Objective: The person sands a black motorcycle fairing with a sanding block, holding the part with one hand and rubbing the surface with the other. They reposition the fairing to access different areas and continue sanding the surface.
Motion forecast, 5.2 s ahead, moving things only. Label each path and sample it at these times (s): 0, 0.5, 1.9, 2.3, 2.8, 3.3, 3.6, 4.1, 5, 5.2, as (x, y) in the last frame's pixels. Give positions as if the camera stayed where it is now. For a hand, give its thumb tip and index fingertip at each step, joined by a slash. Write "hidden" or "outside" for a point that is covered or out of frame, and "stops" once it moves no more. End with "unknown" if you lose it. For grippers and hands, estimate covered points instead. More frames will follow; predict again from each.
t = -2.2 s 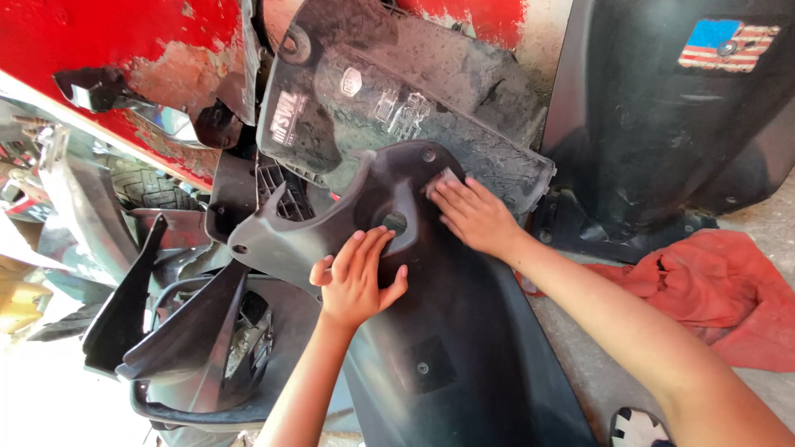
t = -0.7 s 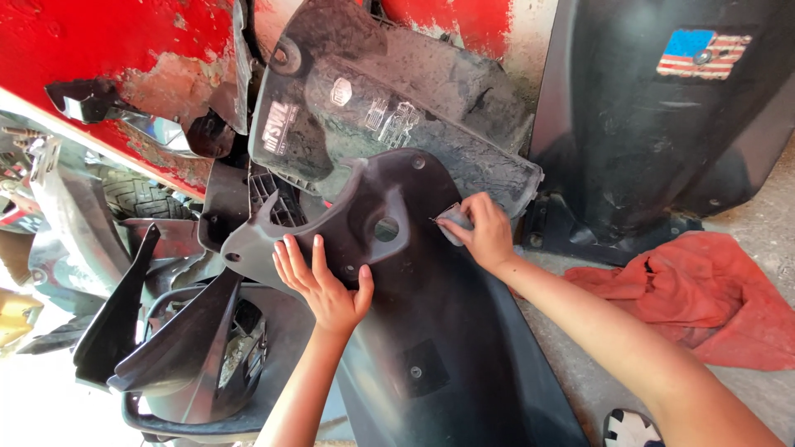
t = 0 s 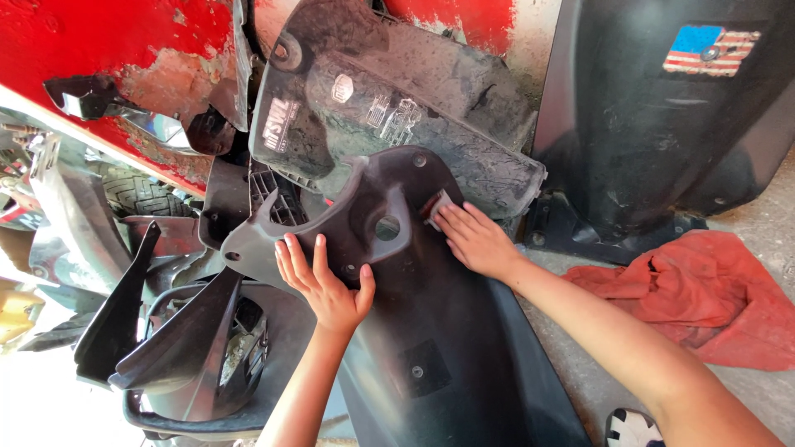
small folded piece of sandpaper: (440, 210) (437, 194) (437, 208) (435, 205) (437, 209) (444, 221) (424, 182) (438, 206) (446, 222) (432, 174)
left hand: (365, 264)/(317, 237) (366, 263)/(317, 238) (353, 262)/(280, 240) (354, 263)/(277, 245) (359, 261)/(257, 248) (351, 262)/(263, 243) stops
right hand: (449, 243)/(438, 215) (437, 238)/(427, 207) (453, 247)/(428, 222) (452, 234)/(428, 218) (455, 240)/(429, 223) (466, 245)/(438, 232) (445, 218)/(416, 197) (458, 231)/(430, 217) (461, 258)/(438, 231) (441, 215)/(418, 187)

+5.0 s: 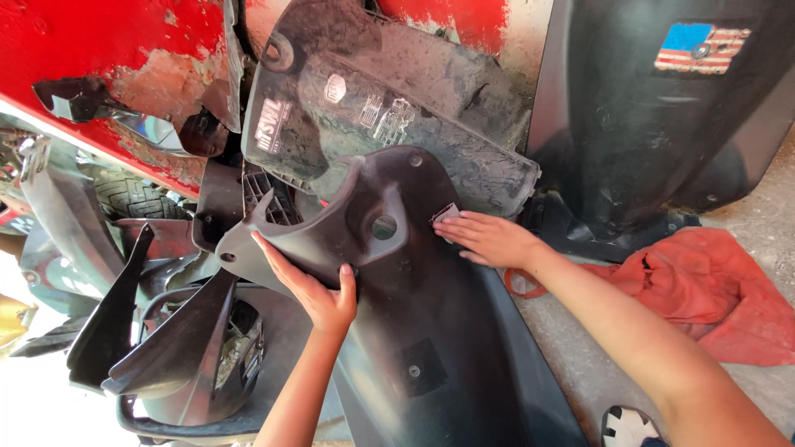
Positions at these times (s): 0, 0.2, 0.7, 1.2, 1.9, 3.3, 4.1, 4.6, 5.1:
small folded piece of sandpaper: (446, 220) (432, 171) (446, 195) (450, 208) (453, 225) (453, 216) (439, 199) (456, 229) (466, 232)
right hand: (461, 256)/(437, 229) (440, 213)/(418, 185) (459, 226)/(434, 205) (467, 242)/(440, 216) (467, 237)/(440, 214) (472, 251)/(448, 226) (452, 227)/(435, 210) (480, 252)/(455, 239) (488, 259)/(463, 242)

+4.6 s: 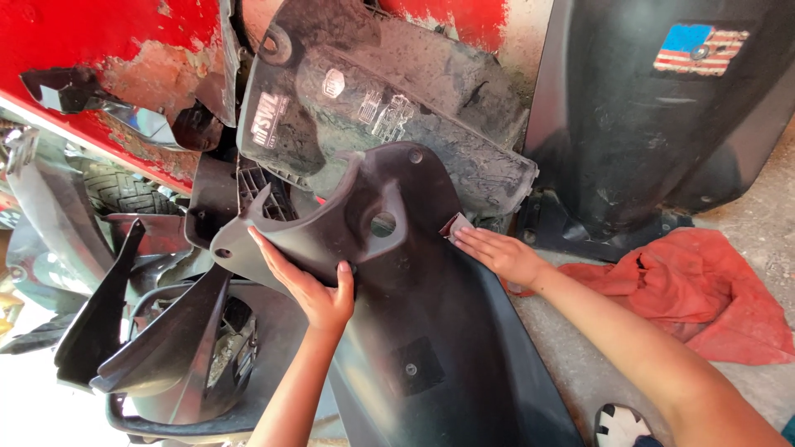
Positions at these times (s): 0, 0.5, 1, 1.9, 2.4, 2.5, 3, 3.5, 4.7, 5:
small folded piece of sandpaper: (457, 227) (468, 230) (466, 230) (463, 237) (438, 140) (423, 136) (430, 167) (441, 203) (443, 220) (431, 172)
right hand: (481, 250)/(457, 237) (489, 258)/(464, 240) (472, 267)/(460, 248) (492, 242)/(468, 230) (447, 159)/(449, 150) (430, 156)/(417, 142) (437, 191)/(418, 178) (450, 224)/(431, 211) (453, 239)/(430, 229) (439, 199)/(415, 184)

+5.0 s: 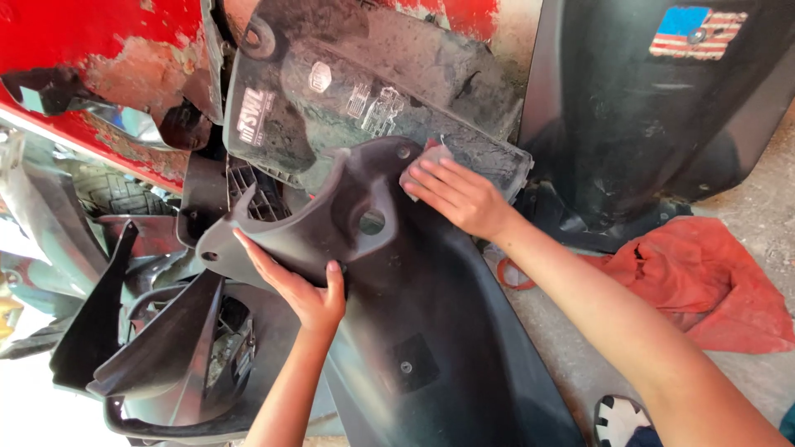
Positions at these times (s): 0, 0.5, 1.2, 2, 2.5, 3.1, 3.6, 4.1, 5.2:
small folded piece of sandpaper: (425, 168) (429, 188) (456, 231) (469, 251) (467, 256) (434, 229) (423, 220) stops
right hand: (434, 195)/(409, 180) (438, 209)/(415, 197) (472, 252)/(444, 241) (489, 271)/(463, 252) (468, 268)/(458, 252) (438, 239)/(430, 223) (428, 235)/(421, 219) (430, 244)/(422, 208) (426, 240)/(415, 214)

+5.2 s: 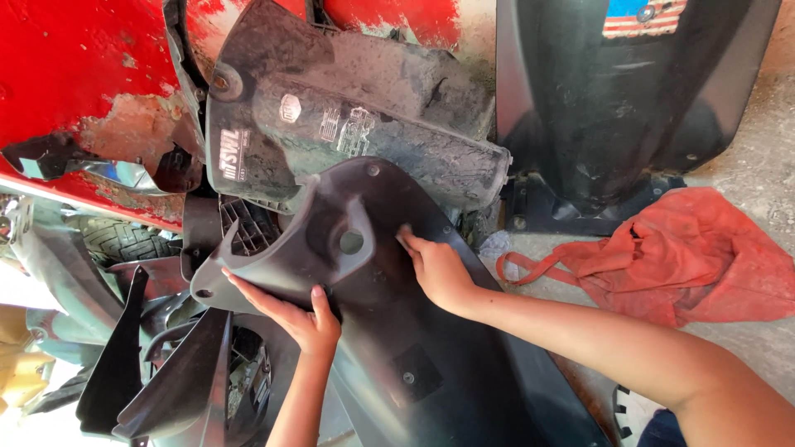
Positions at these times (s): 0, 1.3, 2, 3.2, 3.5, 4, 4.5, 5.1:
small folded piece of sandpaper: (405, 236) (390, 232) (426, 254) (450, 238) (456, 234) (405, 244) (392, 239) (416, 253)
right hand: (414, 251)/(400, 227) (384, 281)/(388, 224) (395, 289)/(403, 244) (550, 242)/(545, 236) (457, 239)/(462, 225) (416, 259)/(412, 234) (402, 261)/(398, 234) (424, 270)/(418, 247)

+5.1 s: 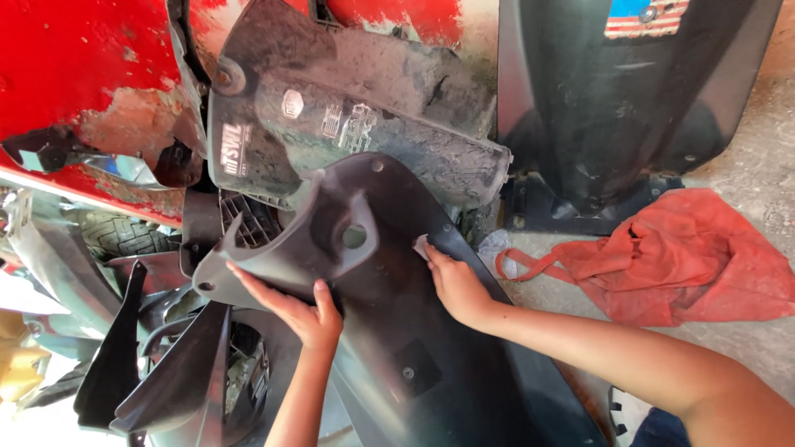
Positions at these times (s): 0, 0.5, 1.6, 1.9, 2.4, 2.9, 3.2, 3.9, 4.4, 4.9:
small folded piece of sandpaper: (422, 247) (393, 237) (426, 255) (393, 244) (422, 277) (440, 284) (434, 300) (458, 285) (467, 295) (472, 301)
right hand: (430, 263)/(424, 240) (403, 267)/(391, 233) (439, 277)/(418, 248) (410, 276)/(394, 235) (445, 303)/(419, 271) (460, 311)/(433, 287) (440, 333)/(431, 300) (462, 300)/(468, 272) (462, 323)/(459, 295) (471, 318)/(473, 292)

